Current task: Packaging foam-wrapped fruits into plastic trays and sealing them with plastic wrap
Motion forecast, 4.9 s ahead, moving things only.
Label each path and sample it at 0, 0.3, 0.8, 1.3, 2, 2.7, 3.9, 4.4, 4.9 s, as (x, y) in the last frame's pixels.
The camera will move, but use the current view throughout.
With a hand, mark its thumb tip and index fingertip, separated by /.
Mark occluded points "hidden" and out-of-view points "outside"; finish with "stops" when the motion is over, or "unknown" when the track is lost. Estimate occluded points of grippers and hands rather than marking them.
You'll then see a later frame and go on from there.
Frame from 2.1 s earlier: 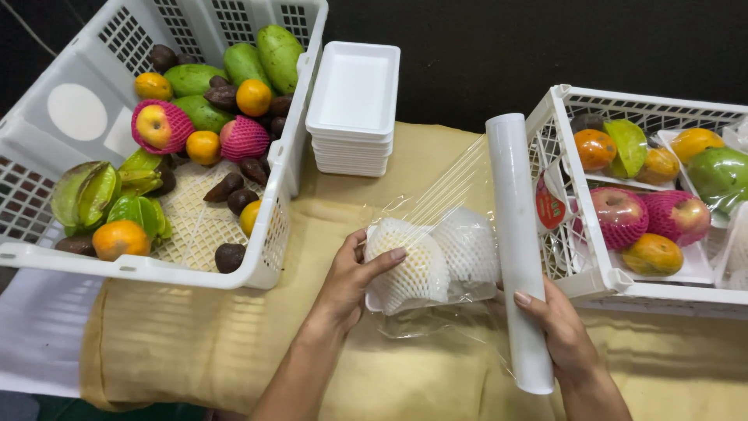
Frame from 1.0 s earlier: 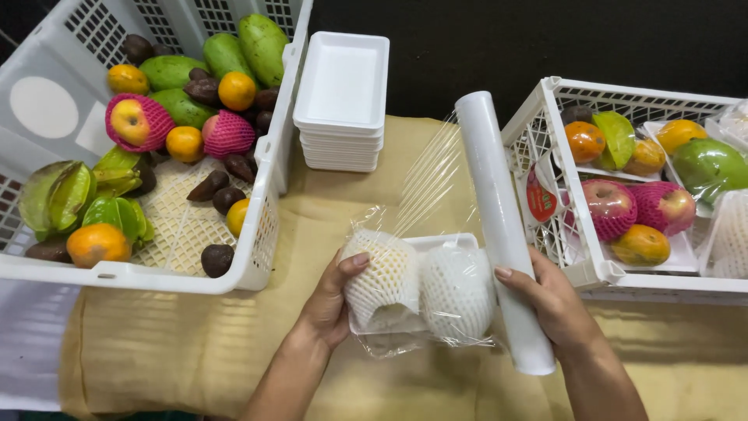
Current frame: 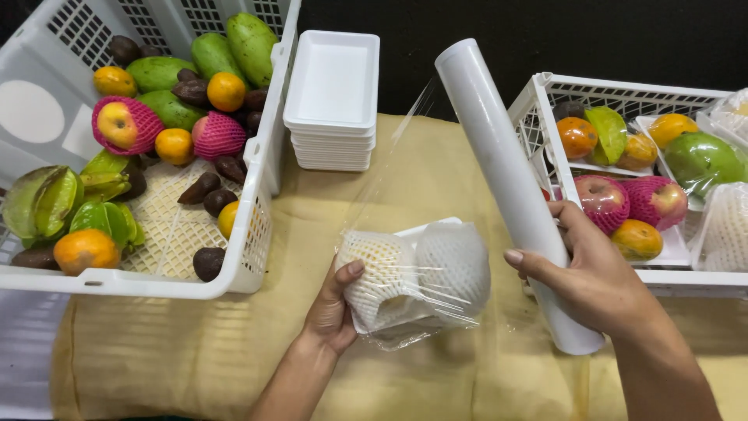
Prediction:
white tray with two foam-netted fruits: (414, 278) (417, 279) (418, 276) (405, 273) (406, 279) (418, 273) (395, 242) (417, 248) (455, 255)
roll of plastic wrap: (519, 199) (512, 211) (518, 212) (540, 230) (489, 269) (478, 282) (476, 292) (441, 311) (441, 311)
left hand: (361, 265)/(380, 244) (360, 270)/(386, 252) (364, 278)/(374, 247) (346, 281)/(363, 248) (336, 293)/(369, 255) (339, 290)/(376, 256) (296, 256)/(334, 206) (329, 252)/(367, 215) (368, 246)/(408, 231)
right hand: (511, 255)/(528, 221) (505, 266)/(497, 252) (507, 264)/(491, 242) (539, 257)/(535, 237) (496, 266)/(487, 240) (478, 302)/(468, 295) (477, 288)/(470, 282) (545, 233)/(513, 213) (536, 211)/(501, 228)

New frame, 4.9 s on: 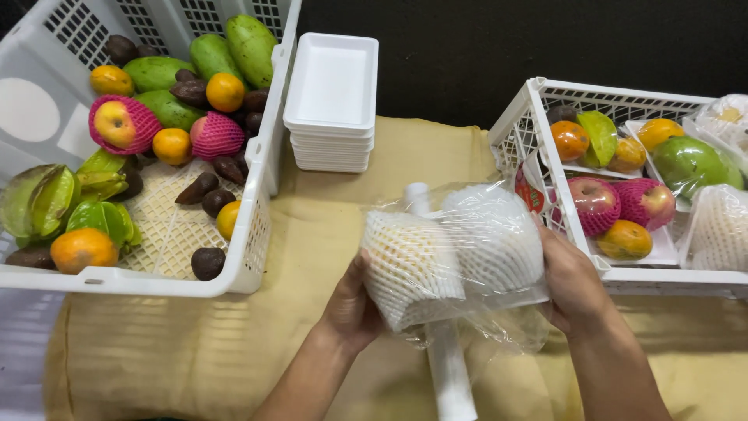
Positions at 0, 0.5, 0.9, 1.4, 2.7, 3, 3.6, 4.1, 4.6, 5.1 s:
white tray with two foam-netted fruits: (453, 255) (449, 265) (453, 255) (483, 258) (446, 268) (446, 271) (438, 272) stops
roll of plastic wrap: (439, 316) (450, 293) (459, 298) (413, 285) (337, 274) (335, 276) (336, 282) (333, 282) (321, 283) (322, 282)
left hand: (370, 245)/(408, 232) (338, 237)/(411, 231) (369, 241)/(413, 236) (405, 260)/(416, 254) (359, 243)/(339, 216) (355, 238)/(344, 219) (360, 228)/(346, 204) (366, 202)/(347, 191) (361, 189)/(349, 180) (347, 194)/(344, 184)
right hand: (533, 211)/(498, 228) (533, 226)/(511, 231) (536, 235)/(514, 234) (544, 253)/(540, 249) (492, 263)/(489, 251) (515, 274)/(509, 254) (399, 228)/(400, 191) (367, 182)/(369, 176) (364, 182)/(369, 170) (349, 183)/(347, 181)

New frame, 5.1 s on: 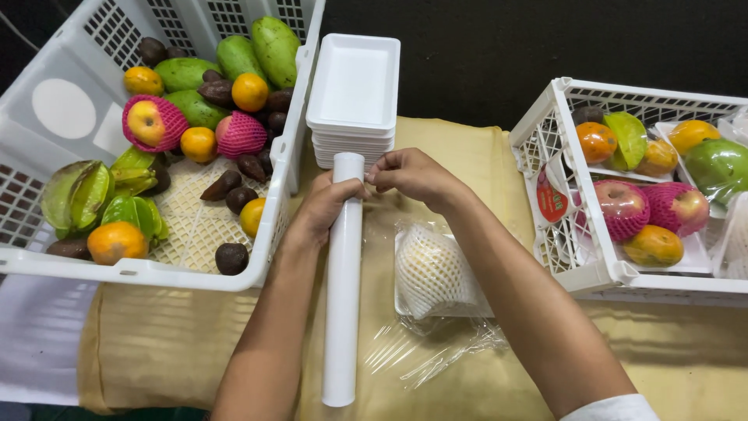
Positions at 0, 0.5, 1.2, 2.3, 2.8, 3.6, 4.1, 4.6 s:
roll of plastic wrap: (344, 278) (343, 278) (342, 279) (342, 282) (352, 294) (354, 290) (303, 330) (219, 395)
left hand: (367, 192)/(364, 182) (371, 194)/(367, 182) (361, 198)/(365, 183) (364, 203)/(367, 179) (371, 224)/(373, 191) (304, 243)/(329, 192) unknown
right hand: (369, 181)/(366, 179) (367, 176)/(371, 184) (372, 176)/(372, 184) (387, 266)/(391, 221) (397, 259)/(393, 224) (396, 259)/(396, 222) (391, 261)/(390, 223) (427, 310)/(390, 245)

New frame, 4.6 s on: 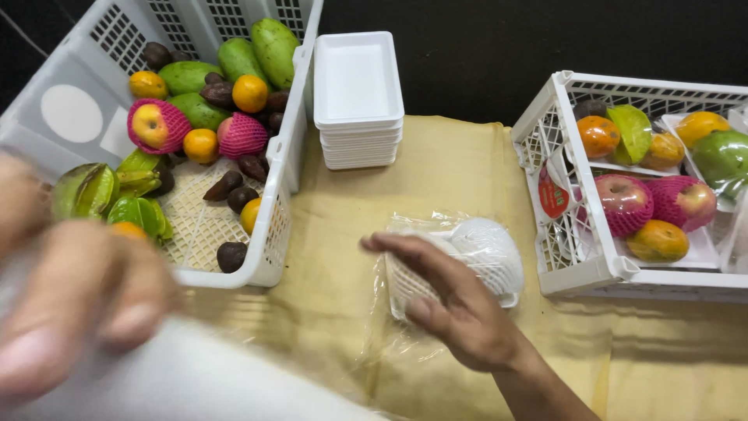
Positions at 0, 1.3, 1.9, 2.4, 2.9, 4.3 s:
white tray with two foam-netted fruits: (455, 268) (455, 268) (455, 268) (444, 269) (417, 272) (427, 231)
roll of plastic wrap: (187, 380) (533, 227) (524, 239) stops
left hand: outside (320, 328)/(314, 301) (369, 312)/(360, 276) (309, 266)/(363, 253) (361, 302)/(358, 280) (395, 206)/(416, 200)
right hand: (407, 304)/(376, 240) (532, 272)/(542, 227) (536, 275)/(532, 233) (483, 281)/(492, 255) (462, 266)/(478, 235) (491, 222)/(493, 210)

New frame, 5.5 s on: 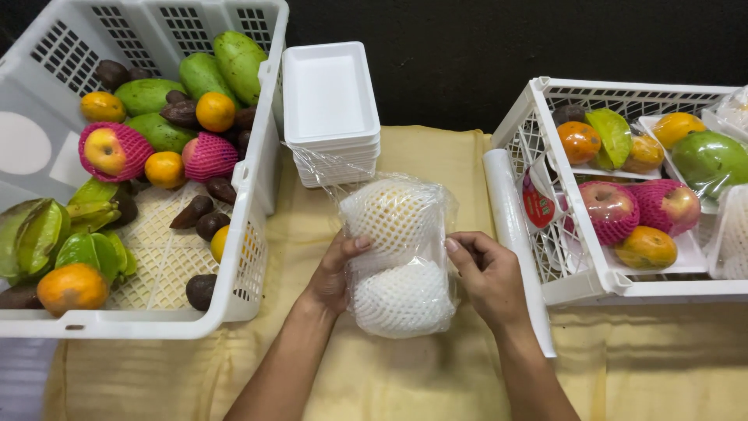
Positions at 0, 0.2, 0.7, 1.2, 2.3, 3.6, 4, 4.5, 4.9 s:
white tray with two foam-netted fruits: (399, 258) (400, 260) (398, 257) (402, 262) (413, 268) (392, 248) (391, 250) (388, 245) (409, 281)
left hand: (372, 236)/(390, 207) (373, 240)/(390, 209) (379, 237)/(390, 203) (380, 242)/(391, 207) (383, 244)/(404, 219) (351, 232)/(380, 215) (346, 231)/(377, 210) (347, 234)/(373, 210) (385, 260)/(405, 222)
right hand: (448, 240)/(445, 241) (453, 239)/(448, 246) (493, 225)/(463, 230) (477, 224)/(473, 230) (453, 243)/(438, 228) (458, 285)/(452, 283) (468, 294)/(464, 287) (453, 312)/(442, 280) (496, 252)/(489, 223)

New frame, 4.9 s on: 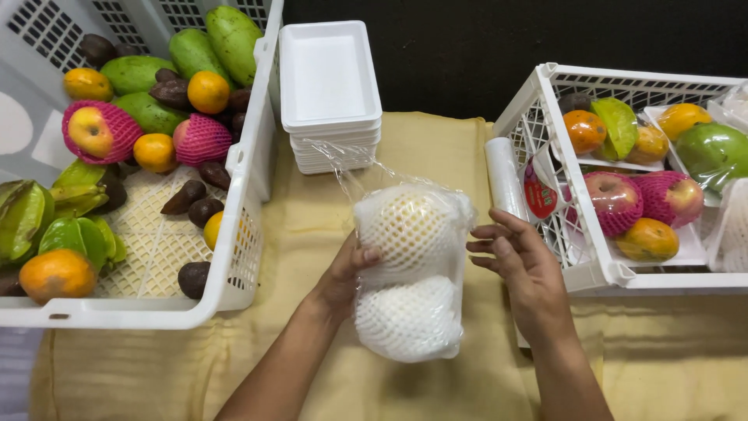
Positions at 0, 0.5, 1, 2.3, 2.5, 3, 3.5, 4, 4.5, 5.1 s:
white tray with two foam-netted fruits: (409, 272) (417, 286) (422, 287) (419, 293) (419, 298) (412, 288) (419, 295) (417, 295) (420, 306) (414, 280)
left hand: (385, 250)/(406, 212) (393, 266)/(416, 217) (406, 274)/(425, 217) (391, 283)/(409, 224) (390, 288)/(409, 225) (377, 276)/(399, 219) (390, 288)/(413, 222) (382, 288)/(406, 226) (383, 294)/(410, 241) (377, 257)/(405, 214)
right hand: (499, 243)/(492, 214) (504, 218)/(501, 220) (487, 230)/(494, 212) (508, 230)/(515, 220) (494, 221)/(506, 206) (482, 247)/(470, 231) (515, 222)/(511, 218) (509, 214)/(500, 217) (475, 206)/(468, 205) (454, 223)/(452, 211)

